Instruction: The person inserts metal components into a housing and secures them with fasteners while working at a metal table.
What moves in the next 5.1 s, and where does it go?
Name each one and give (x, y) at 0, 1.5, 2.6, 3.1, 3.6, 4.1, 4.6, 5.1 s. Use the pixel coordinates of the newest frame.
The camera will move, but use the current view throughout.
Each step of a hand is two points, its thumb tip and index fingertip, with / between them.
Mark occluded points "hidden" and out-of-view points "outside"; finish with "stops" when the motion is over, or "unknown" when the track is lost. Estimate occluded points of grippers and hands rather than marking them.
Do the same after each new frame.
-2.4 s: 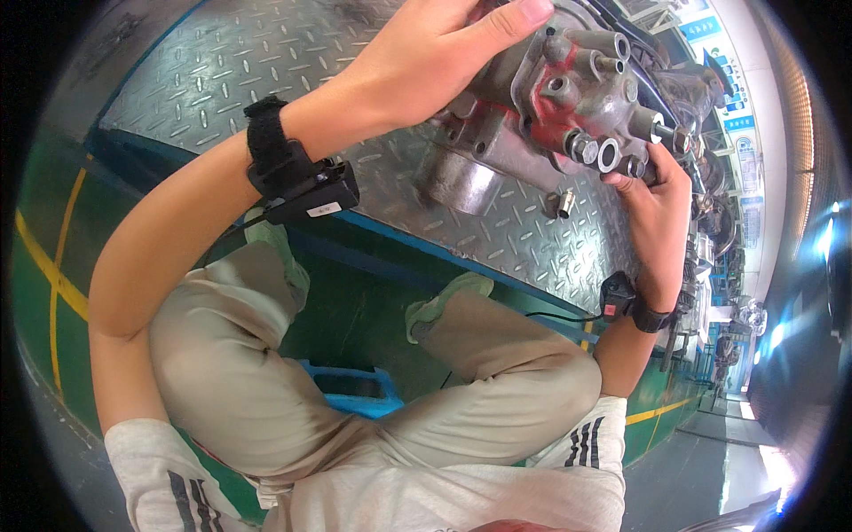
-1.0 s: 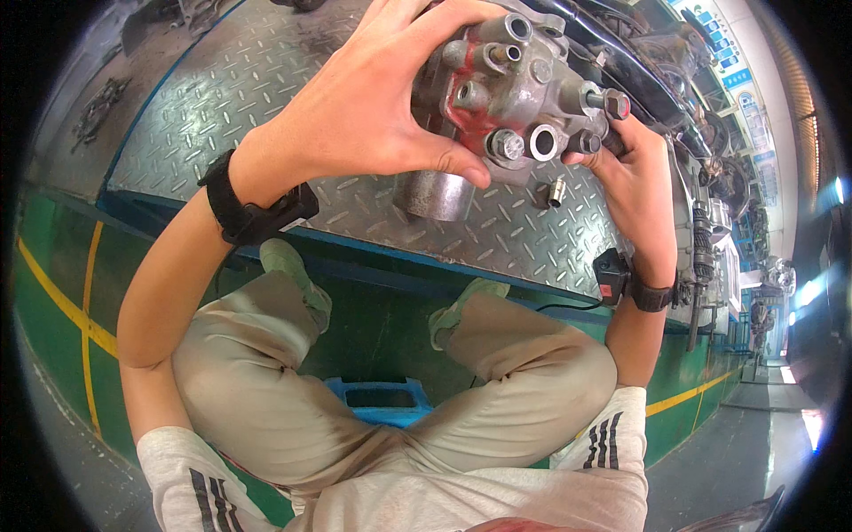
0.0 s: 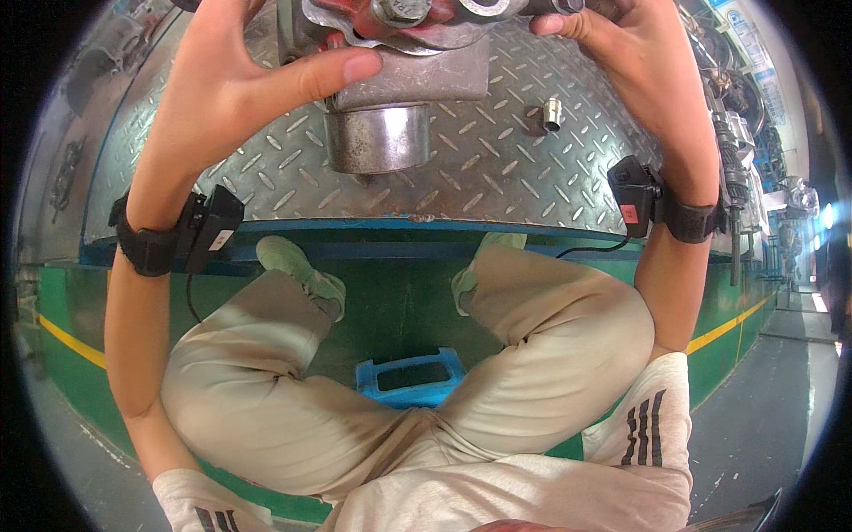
gray cast metal gear housing: (399, 80) (386, 47) (377, 34) (360, 29) (340, 39) (347, 48) (352, 55) (378, 43)
ported metal cover with red paint: (426, 13) (427, 4) outside outside outside outside outside outside
left hand: (368, 75)/outside (409, 72)/outside (380, 75)/outside (377, 77)/outside (409, 76)/outside (413, 67)/outside (437, 60)/outside (435, 49)/outside
right hand: (535, 22)/outside (540, 58)/outside outside outside outside (569, 62)/outside (534, 51)/(561, 0) (625, 10)/(645, 1)

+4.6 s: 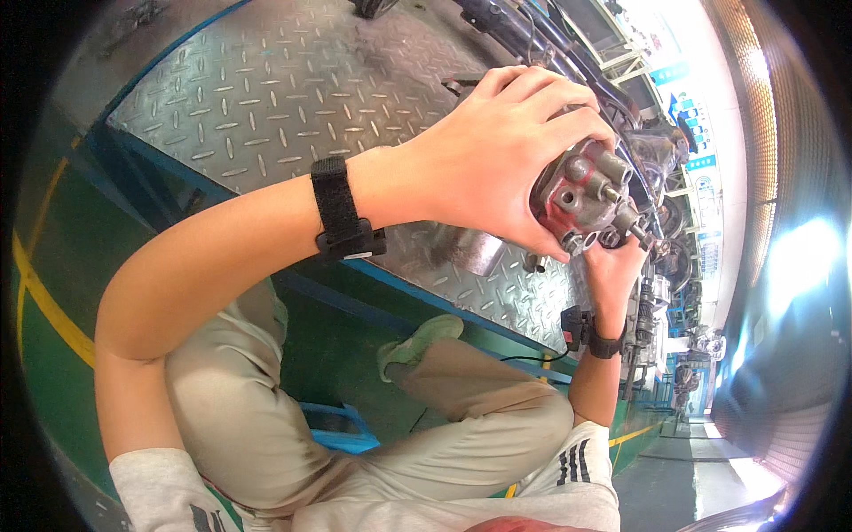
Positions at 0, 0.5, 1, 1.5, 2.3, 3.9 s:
ported metal cover with red paint: (595, 197) (671, 193) (686, 194) (674, 197) (622, 177) (552, 175)
left hand: (549, 235)/(608, 141) (547, 224)/(596, 129) (554, 218)/(597, 119) (552, 216)/(597, 119) (528, 240)/(604, 128) (506, 206)/(583, 136)
right hand: (569, 229)/(597, 201) (630, 226)/(642, 216) (648, 227)/(631, 219) (624, 226)/(618, 225) (592, 230)/(597, 207) (593, 262)/(585, 260)

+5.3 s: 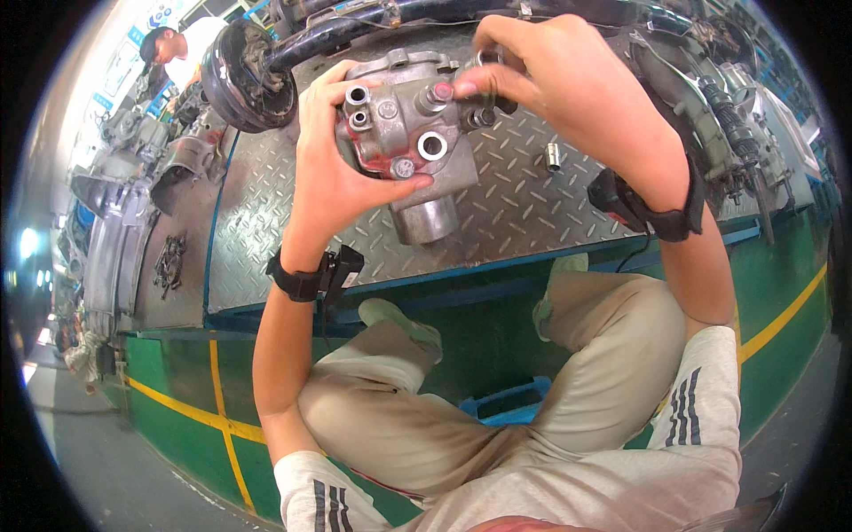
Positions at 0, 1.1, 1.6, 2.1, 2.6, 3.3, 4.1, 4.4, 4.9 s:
ported metal cover with red paint: (403, 122) (395, 127) (393, 126) (383, 114) (417, 120) (412, 119) (395, 124) (393, 124) (400, 123)
large chrome socket: (489, 60) (472, 72) (541, 207) (580, 213) (488, 67) (490, 76) (470, 79) (472, 76) (466, 72)
hex head cover bolt: (466, 73) (449, 81) (456, 74) hidden hidden (473, 76) (452, 82) stops
left hand: (420, 174)/(372, 80) (415, 181)/(363, 88) (412, 176)/(356, 78) (410, 168)/(344, 71) (433, 176)/(389, 71) (426, 171)/(377, 73) (418, 178)/(365, 85) stops
right hand: (492, 90)/(488, 53) (539, 82)/(523, 50) (519, 99)/(516, 57) (587, 231)/(574, 210) (506, 84)/(481, 48) (503, 96)/(480, 61) (481, 97)/(494, 66) (493, 93)/(504, 73) (496, 94)/(474, 50)

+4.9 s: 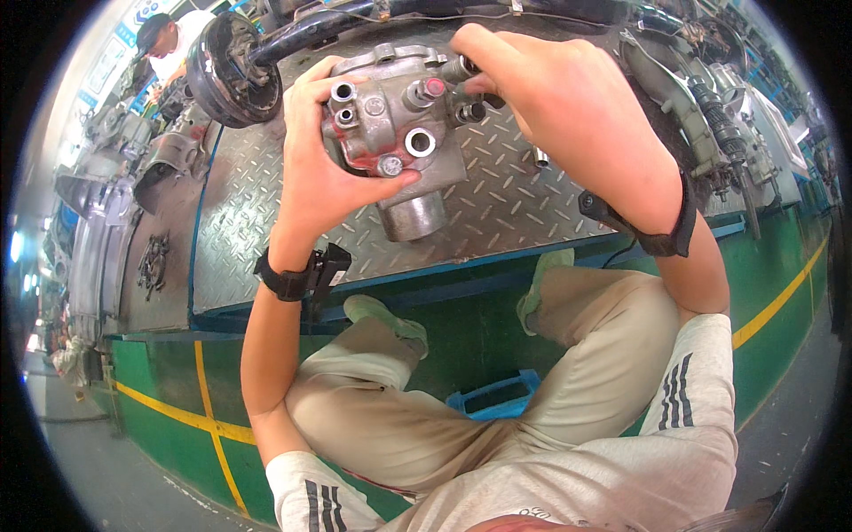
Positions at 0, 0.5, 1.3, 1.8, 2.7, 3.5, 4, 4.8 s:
gray cast metal gear housing: (406, 160) (406, 161) (404, 160) (405, 160) (399, 168) stops
large chrome socket: (461, 68) (462, 64) (504, 91) (482, 112) (471, 131) (462, 129) (467, 109) (461, 126)
hex head cover bolt: (474, 112) (474, 112) (474, 112) (468, 113) (467, 108) (455, 115) (471, 105) (468, 111)
right hand: (487, 90)/(466, 46) (475, 78)/(471, 54) (513, 98)/(499, 65) (494, 122)/(476, 85) (518, 125)/(495, 93) (470, 142)/(454, 74) (535, 107)/(487, 71) (517, 108)/(487, 75)

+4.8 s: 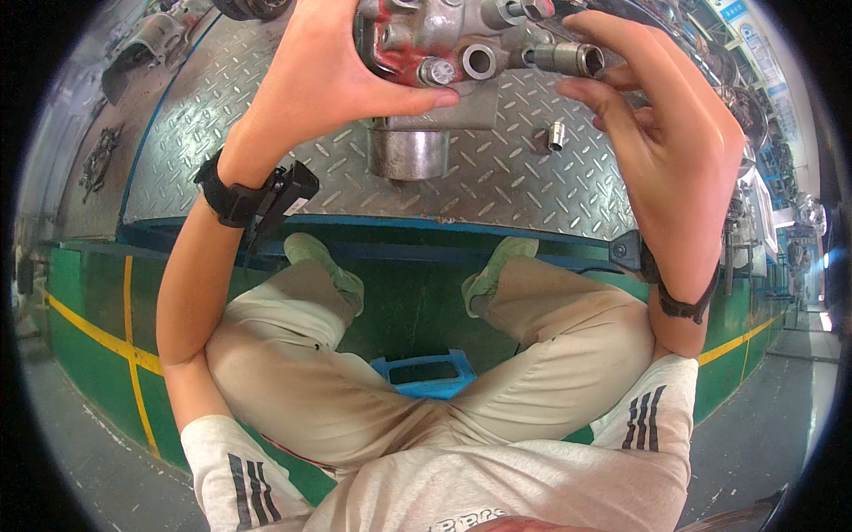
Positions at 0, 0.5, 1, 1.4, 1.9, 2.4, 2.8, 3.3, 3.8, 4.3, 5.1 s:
gray cast metal gear housing: (419, 93) (419, 92) (419, 91) (419, 93) (415, 94) (424, 93) (427, 92) (432, 79) (420, 87) stops
ported metal cover with red paint: (450, 27) (452, 29) (452, 28) (455, 28) (455, 29) (449, 24) (444, 25) (478, 18) (470, 29) (467, 29) (463, 30)
left hand: (435, 93)/outside (442, 94)/outside (439, 92)/outside (444, 96)/outside (444, 99)/outside (440, 102)/outside (433, 103)/outside (460, 97)/outside (453, 104)/outside stops
right hand: (597, 79)/(586, 32) (586, 77)/(582, 36) (628, 95)/(587, 41) (609, 73)/(576, 26) (601, 84)/(584, 31) (597, 88)/(580, 35) (590, 89)/(569, 31) (619, 95)/(581, 42) (599, 91)/(580, 49) (621, 93)/(599, 37) (599, 99)/(585, 49)

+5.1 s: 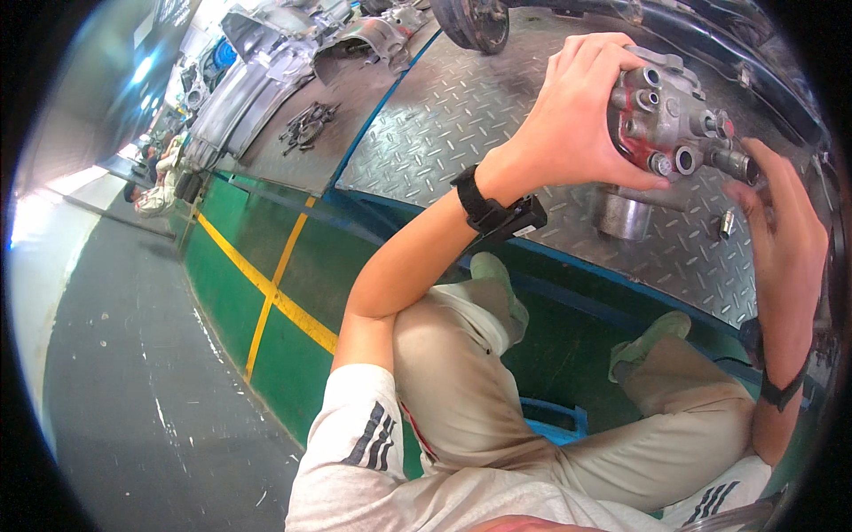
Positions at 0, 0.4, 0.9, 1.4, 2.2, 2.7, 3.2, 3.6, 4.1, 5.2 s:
ported metal cover with red paint: (668, 125) (667, 126) (656, 121) (650, 118) (661, 127) (666, 123) (665, 124) (663, 122) (627, 114) (655, 122)
large chrome socket: (736, 165) (736, 171) (733, 165) (731, 161) (733, 169) (738, 165) (732, 165) (706, 261) (707, 268) (744, 173)
hex head cover bolt: (712, 156) (714, 161) (709, 157) (707, 157) (711, 163) (714, 158) (711, 158) (703, 153) (693, 146) (711, 160)
left hand: (654, 182)/(646, 70) (651, 184)/(645, 73) (639, 166)/(643, 64) (633, 163)/(637, 64) (638, 172)/(648, 76) (646, 171)/(652, 73) (645, 171)/(650, 73) (641, 162)/(648, 63) (642, 189)/(627, 70) (642, 170)/(640, 61)
right hand: (755, 199)/(748, 152) (753, 197)/(747, 152) (747, 193)/(743, 157) (749, 197)/(743, 154) (733, 196)/(745, 162) (741, 190)/(749, 159) (718, 181)/(750, 183) (736, 208)/(735, 185) (717, 278)/(717, 251) (731, 198)/(742, 148)

